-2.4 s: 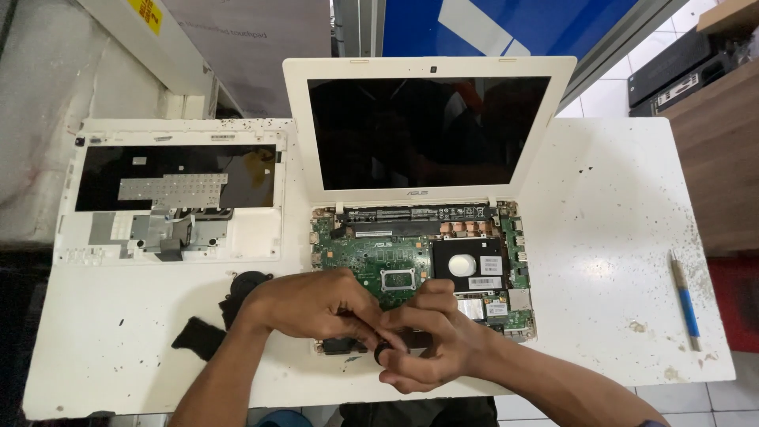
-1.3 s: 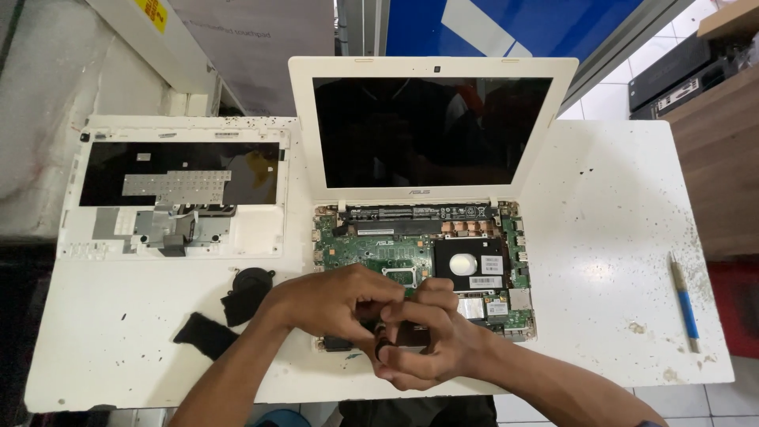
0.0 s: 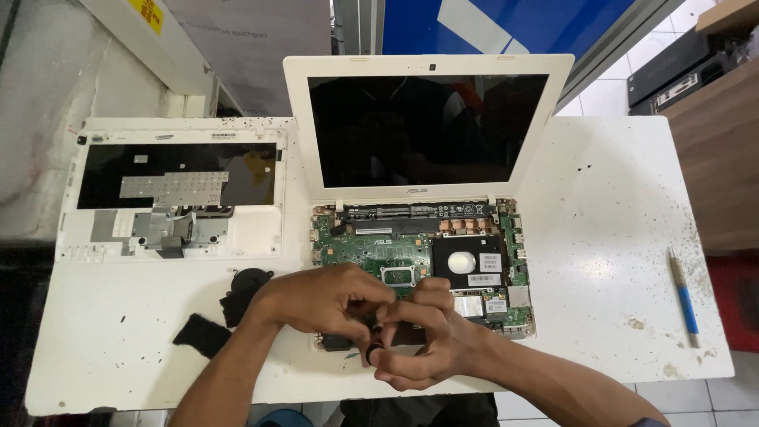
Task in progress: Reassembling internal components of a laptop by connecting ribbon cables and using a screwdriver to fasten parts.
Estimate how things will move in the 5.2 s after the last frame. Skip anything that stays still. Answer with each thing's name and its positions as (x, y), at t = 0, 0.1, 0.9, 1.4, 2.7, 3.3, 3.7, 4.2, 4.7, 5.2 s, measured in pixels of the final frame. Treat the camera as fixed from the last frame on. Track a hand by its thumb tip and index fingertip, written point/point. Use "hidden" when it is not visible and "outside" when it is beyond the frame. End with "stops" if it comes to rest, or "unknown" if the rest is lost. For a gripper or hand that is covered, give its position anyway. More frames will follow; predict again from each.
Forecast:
left hand: (375, 344)/(380, 337) (375, 351)/(379, 336) (376, 342)/(389, 346) (377, 347)/(383, 341) (376, 345)/(390, 343) (377, 366)/(380, 349) (369, 346)/(386, 350) (372, 350)/(387, 347) (371, 352)/(382, 354) (374, 358)/(385, 350)

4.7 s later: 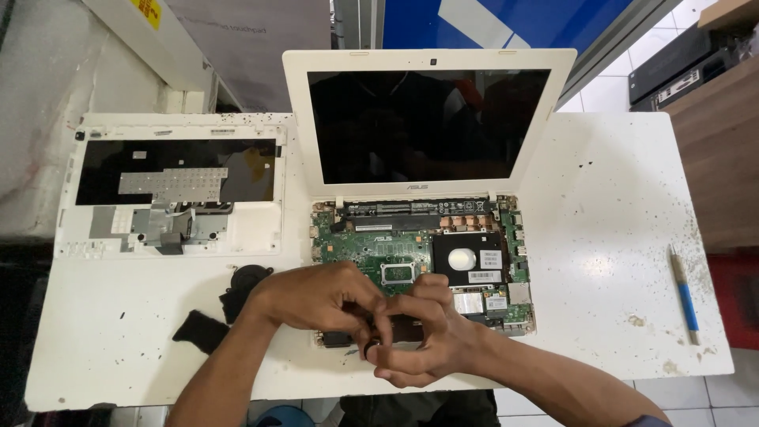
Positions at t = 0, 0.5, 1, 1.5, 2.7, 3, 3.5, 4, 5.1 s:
left hand: (373, 348)/(385, 351) (376, 354)/(387, 346) (369, 362)/(389, 350) (371, 350)/(392, 350) (377, 362)/(381, 333) (375, 344)/(389, 342) (377, 341)/(379, 332) (374, 365)/(385, 335) (370, 352)/(386, 352)

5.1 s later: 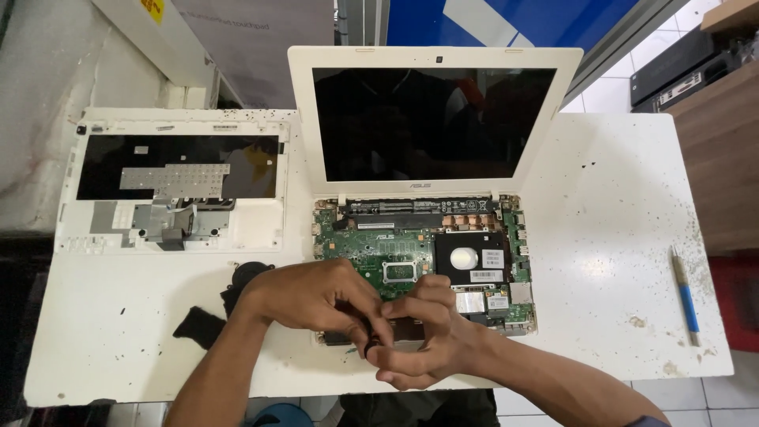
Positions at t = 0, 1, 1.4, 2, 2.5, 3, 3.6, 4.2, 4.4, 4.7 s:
left hand: (372, 350)/(388, 350) (376, 345)/(379, 331) (375, 360)/(385, 346) (373, 353)/(393, 346) (371, 344)/(396, 343) (373, 335)/(395, 342) (381, 342)/(385, 336) (377, 362)/(394, 344) (375, 342)/(391, 340) (372, 351)/(394, 341)

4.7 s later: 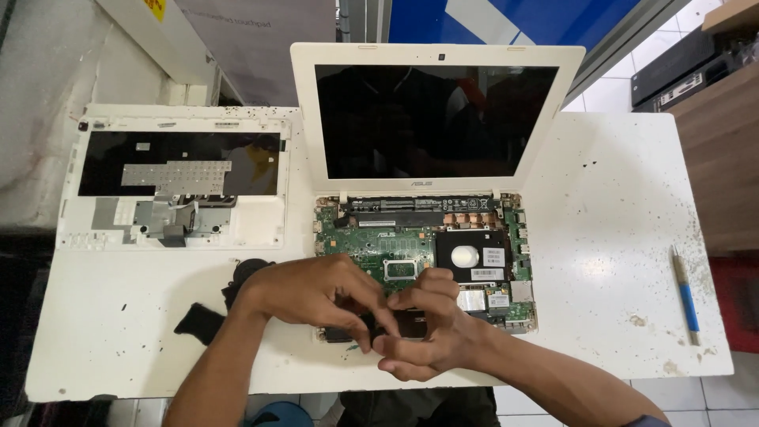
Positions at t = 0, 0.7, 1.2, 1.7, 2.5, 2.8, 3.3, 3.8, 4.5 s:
orange and black screwdriver: (381, 333) (379, 331) (367, 333) (519, 199) (400, 281) (397, 288) (392, 295) (391, 308) (399, 366)
left hand: (372, 348)/(395, 338) (382, 362)/(381, 328) (361, 238)/(330, 231) (387, 229)/(384, 216) (383, 213)/(382, 210) (384, 215)/(385, 215) (386, 215)/(384, 216) (388, 217)/(385, 220) (388, 223)/(389, 220)
right hand: (384, 362)/(379, 344) (380, 356)/(381, 347) (369, 338)/(358, 340) (511, 206)/(584, 182) (393, 298)/(428, 251) (389, 307)/(407, 268) (384, 314)/(394, 281) (378, 329)/(390, 317) (404, 380)/(384, 348)

